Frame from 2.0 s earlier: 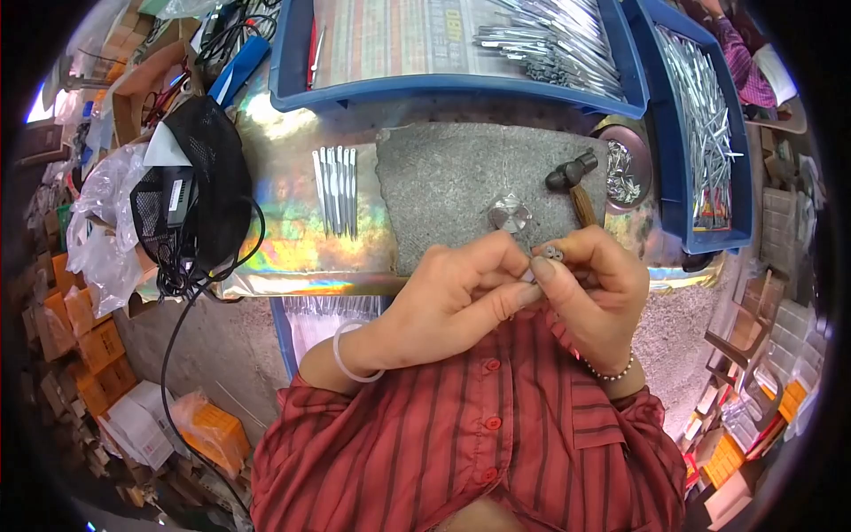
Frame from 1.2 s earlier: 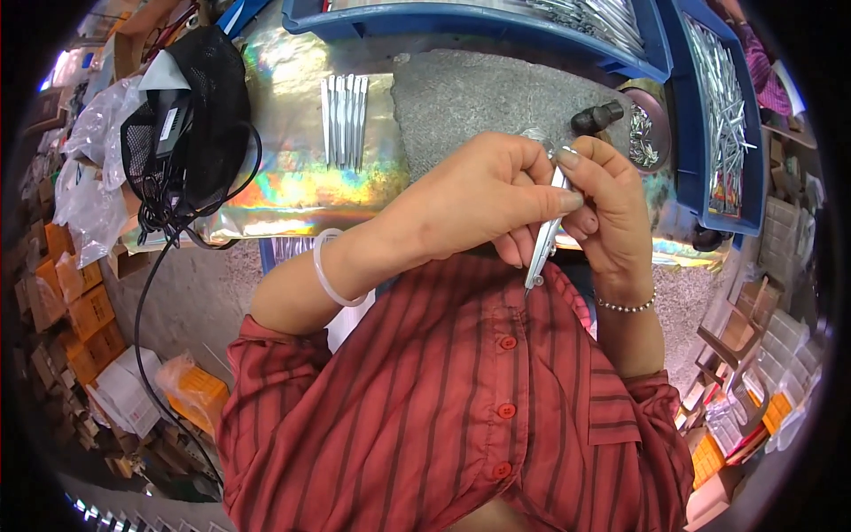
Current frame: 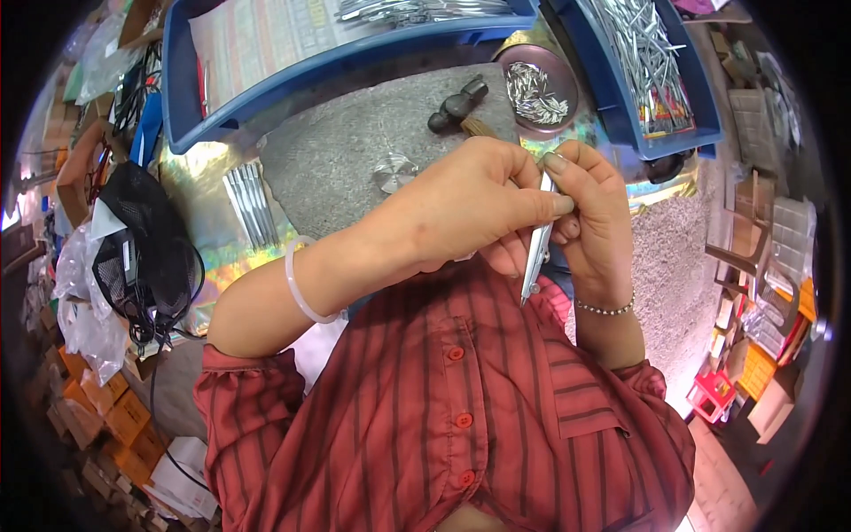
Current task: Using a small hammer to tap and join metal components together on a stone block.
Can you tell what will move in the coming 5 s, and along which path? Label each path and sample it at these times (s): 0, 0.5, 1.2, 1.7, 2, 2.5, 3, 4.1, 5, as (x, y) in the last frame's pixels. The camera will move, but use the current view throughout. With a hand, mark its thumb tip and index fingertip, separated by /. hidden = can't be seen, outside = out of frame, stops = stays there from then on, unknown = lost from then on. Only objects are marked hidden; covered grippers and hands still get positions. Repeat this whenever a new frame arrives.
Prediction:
silver compass leg with needle tip: (536, 239) (491, 191) (432, 214) (459, 257) (457, 264) (452, 262) (455, 269) (448, 279) (353, 259)
silver compass leg with thumbscrew: (543, 242) (583, 185) (578, 150) (578, 150) (578, 150) hidden hidden hidden hidden
left hand: (562, 201)/(536, 211) (520, 174)/(508, 173) (384, 199)/(377, 194) (416, 287)/(408, 271) (399, 273)/(403, 258) (385, 258)/(392, 245) (403, 285)/(380, 257) (381, 283)/(394, 267) (246, 269)/(263, 253)
right hand: (556, 158)/(559, 167) (608, 133)/(599, 141) (465, 224)/(457, 191) (389, 223)/(391, 217) (369, 220)/(380, 215) (361, 212)/(369, 208) (369, 206)/(378, 208) (354, 230)/(368, 227) (346, 306)/(331, 269)

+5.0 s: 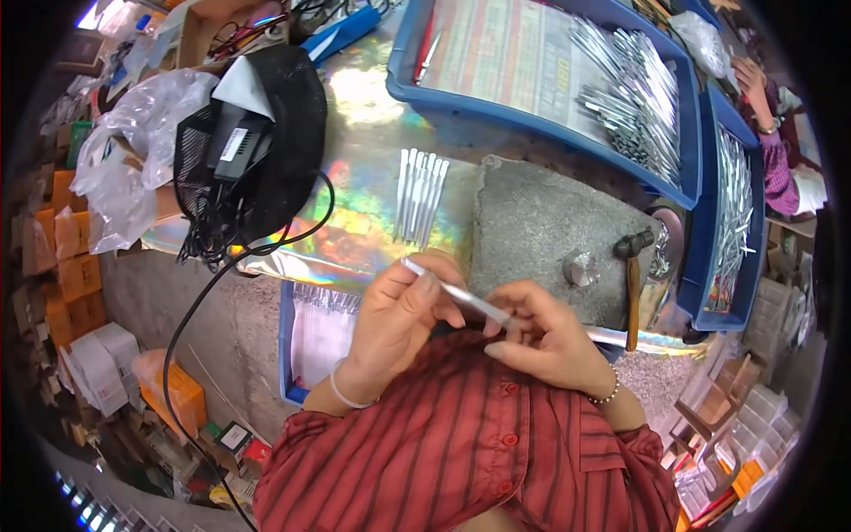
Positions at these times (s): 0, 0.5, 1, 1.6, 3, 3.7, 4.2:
small ball-peen hammer with wooden handle: (633, 267) (633, 267) (633, 267) (633, 267) (621, 262) (621, 254) (638, 259)
silver compass leg with needle tip: (459, 294) (398, 188) (392, 185) stops
left hand: (429, 271)/(450, 266) (409, 172)/(395, 152) (370, 381)/(382, 386) (349, 368)/(353, 375) (636, 150)/(633, 144) (552, 41)/(547, 34) (670, 69)/(665, 59)
right hand: (494, 348)/(493, 311) (522, 359)/(515, 344) (552, 355)/(555, 356) (554, 357)/(558, 351) (616, 296)/(619, 277) (614, 290)/(617, 280) (623, 286)/(623, 281)

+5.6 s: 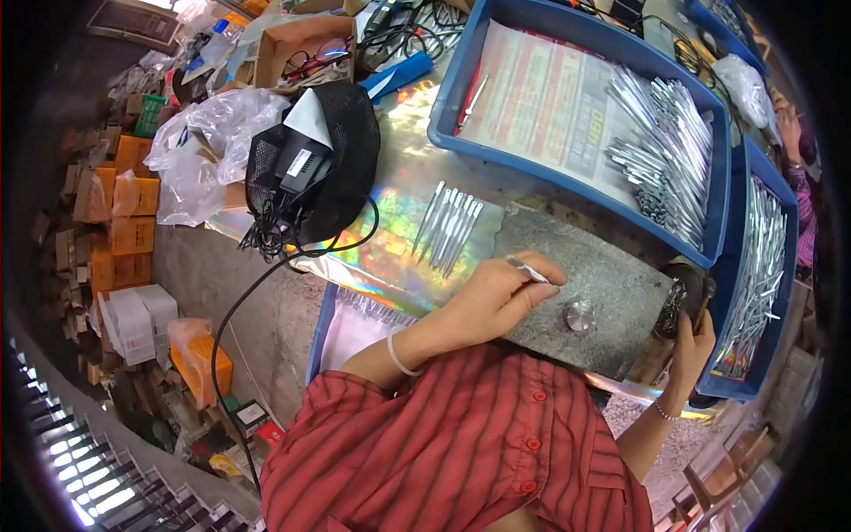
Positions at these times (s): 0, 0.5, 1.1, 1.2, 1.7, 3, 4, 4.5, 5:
small ball-peen hammer with wooden handle: (693, 303) (665, 319) (624, 319) (628, 322) (614, 326) (564, 298) (597, 323) stops
silver compass leg: (531, 271) (531, 274) (554, 296) (556, 297) (560, 307) (518, 276) (536, 292) (540, 285) (540, 286)
tiny metal needle pin: hidden hidden (585, 342) (588, 343) (583, 347) (562, 318) hidden hidden hidden
left hand: (549, 290)/(556, 281) (550, 295)/(564, 292) (564, 313)/(573, 309) (562, 312)/(570, 309) (564, 318)/(573, 316) (538, 295)/(541, 288) (559, 311)/(562, 305) stops
right hand: (686, 312)/(686, 313) (642, 341)/(648, 333) (593, 350)/(599, 343) (594, 351)/(601, 344) (589, 354)/(594, 349) (574, 332)/(596, 300) (596, 349)/(600, 332) stops

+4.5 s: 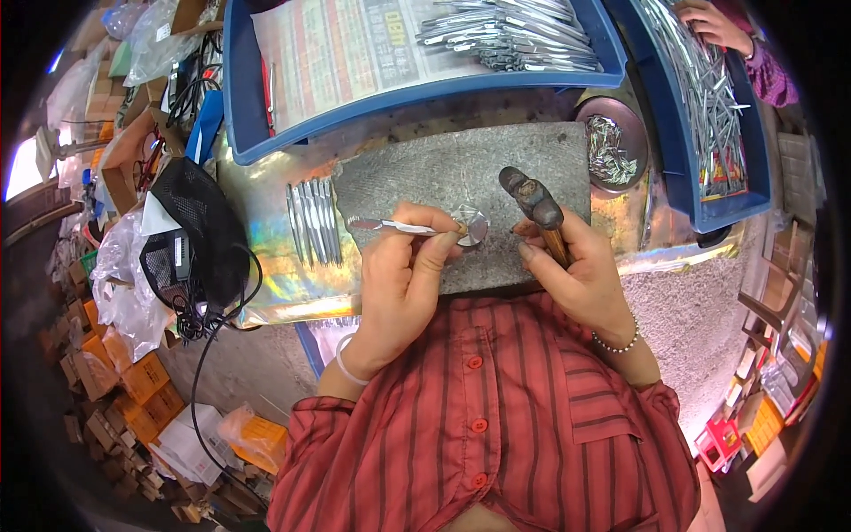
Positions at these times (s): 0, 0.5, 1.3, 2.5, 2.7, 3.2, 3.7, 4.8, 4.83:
small ball-peen hammer with wooden handle: (541, 214) (541, 214) (538, 214) (536, 215) (536, 211) (512, 291) (586, 335) (544, 317) (559, 339)
silver compass leg: (406, 227) (407, 229) (420, 245) (475, 272) (474, 265) hidden hidden hidden hidden
left hand: (448, 236)/(450, 228) (447, 236)/(449, 228) (455, 239)/(458, 238) (468, 247)/(472, 236) (465, 248)/(476, 238) (474, 265)/(473, 247) (468, 248)/(481, 240) (476, 254)/(473, 249) (475, 256)/(472, 251)
right hand: (531, 252)/(527, 231) (531, 253)/(528, 230) (531, 251)/(528, 230) (531, 246)/(527, 228) (527, 250)/(522, 227) (488, 296)/(488, 271) (614, 353)/(619, 295) (596, 378)/(589, 321) (598, 380)/(591, 325)

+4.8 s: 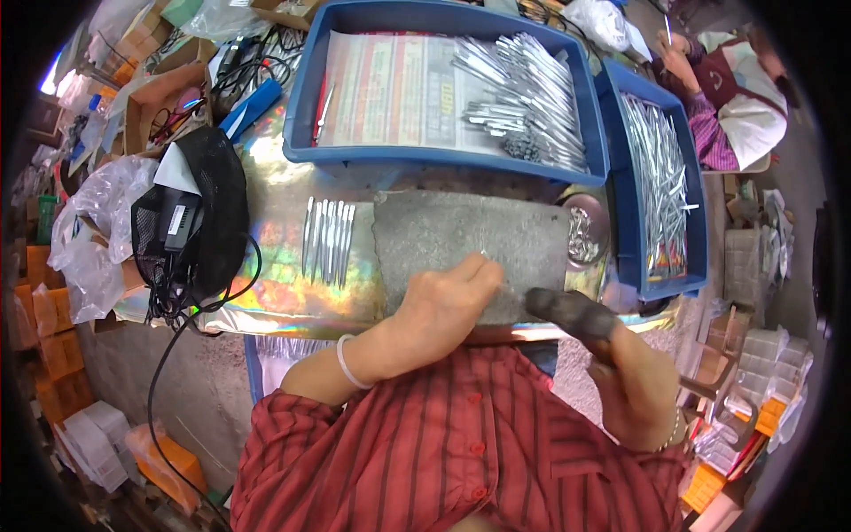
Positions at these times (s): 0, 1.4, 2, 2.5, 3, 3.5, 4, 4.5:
small ball-peen hammer with wooden handle: (582, 323) (566, 227) stops
silver compass leg with thumbscrew: hidden hidden (594, 339) (538, 285) (529, 283) (508, 298) (522, 288) (530, 293)
silver compass leg: hidden (455, 223) (483, 265) (512, 288) (512, 292) (504, 294) (517, 286) (526, 290)
tiny metal needle pin: hidden (494, 289) (489, 326) hidden hidden hidden (503, 343) (513, 347)
left hand: (488, 283)/(491, 277) (474, 230)/(479, 219) (495, 263)/(500, 249) (493, 303)/(502, 277) (504, 308)/(503, 290) (520, 274)/(513, 271) (538, 253)/(529, 253) (551, 262)/(540, 265)
right hand: (591, 376)/(593, 325) (612, 262)/(622, 247) (621, 309)/(613, 307) (531, 287)/(535, 276) (521, 290)/(531, 280) (525, 238)/(533, 252) (533, 221)/(540, 234) (546, 231)/(550, 244)

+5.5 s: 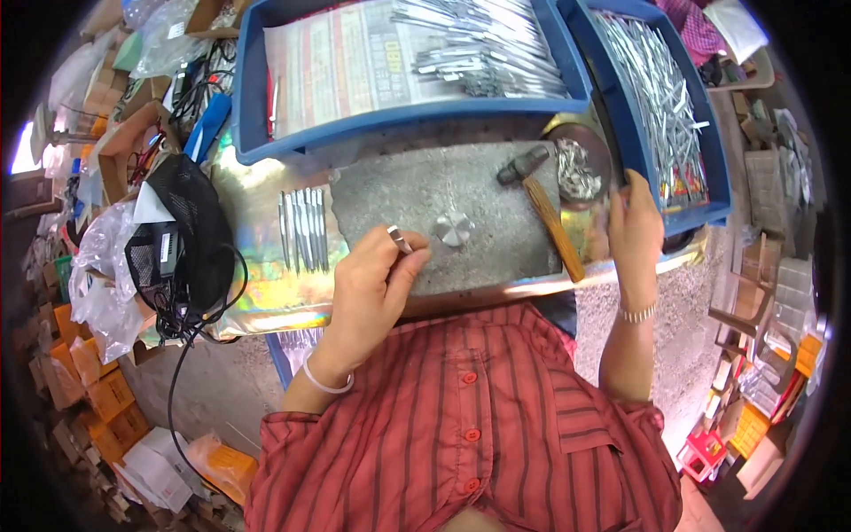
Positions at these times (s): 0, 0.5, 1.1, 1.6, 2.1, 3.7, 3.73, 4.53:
small ball-peen hammer with wooden handle: (535, 190) (532, 180) (538, 234) (537, 239) (529, 239) (514, 257) (488, 259) (528, 299)
silver compass leg with thumbscrew: (585, 234) (613, 225) (613, 225) (613, 225) (613, 225) hidden hidden hidden
silver compass leg: (400, 241) (404, 216) (406, 211) (408, 214) (403, 218) hidden hidden hidden
left hand: (417, 251)/(416, 244) (439, 234)/(443, 227) (438, 227)/(442, 228) (439, 229)/(441, 227) (437, 232)/(440, 229) (449, 254)/(463, 238) (451, 257)/(465, 239) (461, 240)/(469, 235)
right hand: (620, 194)/(631, 174) (554, 227)/(560, 191) (541, 272)/(543, 246) (535, 281)/(539, 254) (533, 281)/(532, 253) (486, 279)/(491, 250) (482, 276)/(487, 249) (579, 336)/(584, 263)

